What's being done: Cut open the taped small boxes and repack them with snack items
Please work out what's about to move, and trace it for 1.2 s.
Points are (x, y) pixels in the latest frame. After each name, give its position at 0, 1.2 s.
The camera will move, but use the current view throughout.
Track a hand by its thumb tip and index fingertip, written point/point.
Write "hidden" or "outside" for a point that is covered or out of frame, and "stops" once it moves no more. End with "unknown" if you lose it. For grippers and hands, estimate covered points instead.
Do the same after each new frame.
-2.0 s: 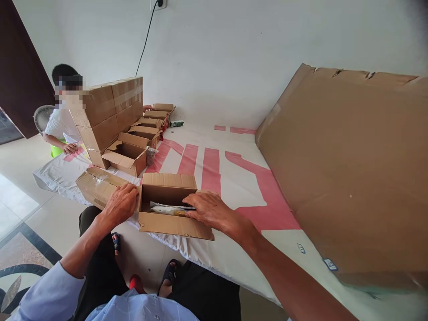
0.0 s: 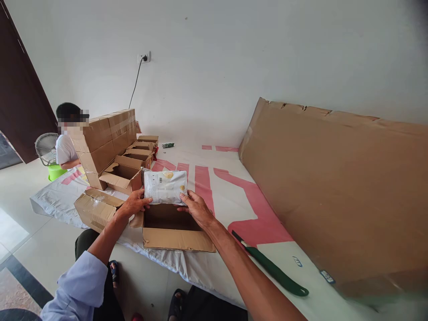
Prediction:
white snack packet: (165, 187) (188, 178)
left hand: (156, 202)/(152, 199) (140, 190)/(138, 186)
right hand: (177, 194)/(177, 193) (199, 189)/(197, 188)

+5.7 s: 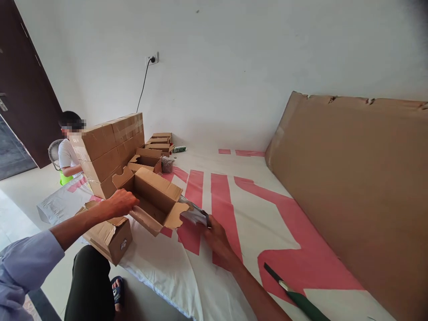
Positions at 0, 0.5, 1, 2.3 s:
small cardboard box: (152, 201) (137, 190) (138, 179) (137, 174)
white snack packet: (194, 212) (173, 195) (159, 183) hidden
green utility knife: (300, 299) (300, 299) (300, 299) (304, 291)
left hand: (127, 205)/(130, 209) (120, 198)/(122, 200) (126, 185)/(128, 186) (112, 243)/(121, 209)

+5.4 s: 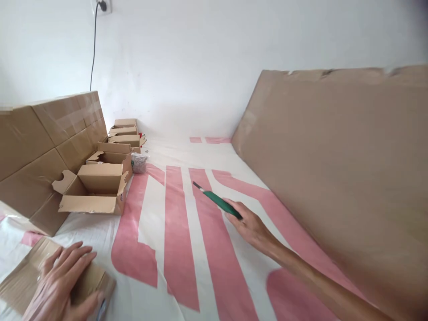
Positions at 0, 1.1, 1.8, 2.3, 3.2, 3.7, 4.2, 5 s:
small taped cardboard box: (57, 287) outside outside outside outside outside outside outside
green utility knife: (219, 202) (301, 291) outside outside outside (302, 297) outside hidden
left hand: (91, 286)/(98, 253) (86, 303)/(95, 277) outside outside/(85, 313) outside outside outside outside/(113, 313)
right hand: (226, 212)/(219, 200) (318, 319)/(303, 285) outside unknown

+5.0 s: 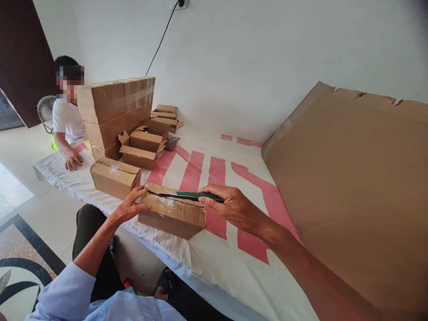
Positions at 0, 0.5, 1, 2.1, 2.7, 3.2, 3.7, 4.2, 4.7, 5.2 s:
small taped cardboard box: (173, 210) (173, 211) (174, 209) (175, 208) (176, 210) (173, 210) (174, 212) (179, 214) stops
green utility knife: (195, 195) (187, 192) hidden (265, 244) (283, 260) stops
left hand: (150, 208)/(154, 192) (147, 204)/(153, 199) (148, 197)/(149, 204) (149, 207)/(155, 187) (149, 222)/(153, 179) (150, 216)/(156, 184) (161, 210)/(156, 188) (153, 201)/(156, 184) (163, 211)/(158, 185) (140, 186)/(143, 175)
right hand: (200, 196)/(199, 204) (192, 191)/(193, 198) unknown

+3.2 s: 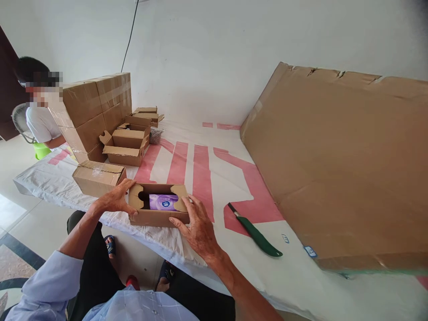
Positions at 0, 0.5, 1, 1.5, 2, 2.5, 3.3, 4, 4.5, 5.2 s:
small taped cardboard box: (158, 205) (160, 207) (164, 209) (163, 210) (164, 211) (164, 211) (164, 211) (164, 211) (164, 211) (169, 200)
purple packet: (163, 202) (163, 202) (163, 202) (163, 206) (159, 200) (167, 201) (155, 180) (154, 175) (155, 176) (221, 161)
left hand: (138, 215)/(141, 183) (148, 207)/(142, 187) (139, 200)/(141, 182) (149, 208)/(143, 183) (125, 187)/(127, 175) (110, 194)/(117, 184) (147, 178)/(148, 166) (144, 173)/(147, 165) (146, 174)/(149, 165) (147, 204)/(152, 206)
right hand: (173, 214)/(179, 197) (175, 201)/(174, 189) (199, 197)/(191, 188) (174, 207)/(170, 206) (172, 205)/(163, 189) (175, 194)/(169, 180) (177, 173)/(171, 166) (172, 177)/(165, 174) (171, 177)/(166, 173) (218, 171)/(220, 170)

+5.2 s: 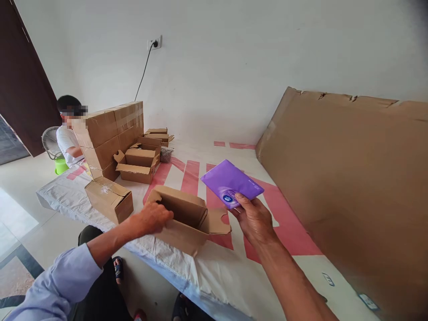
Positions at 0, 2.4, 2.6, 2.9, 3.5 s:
small taped cardboard box: (182, 219) (135, 185) (136, 185) (130, 181) (132, 173)
left hand: (159, 223)/(164, 225) (116, 191)/(120, 193) (128, 201)/(128, 196) (123, 188)/(124, 189) (129, 180)/(129, 180)

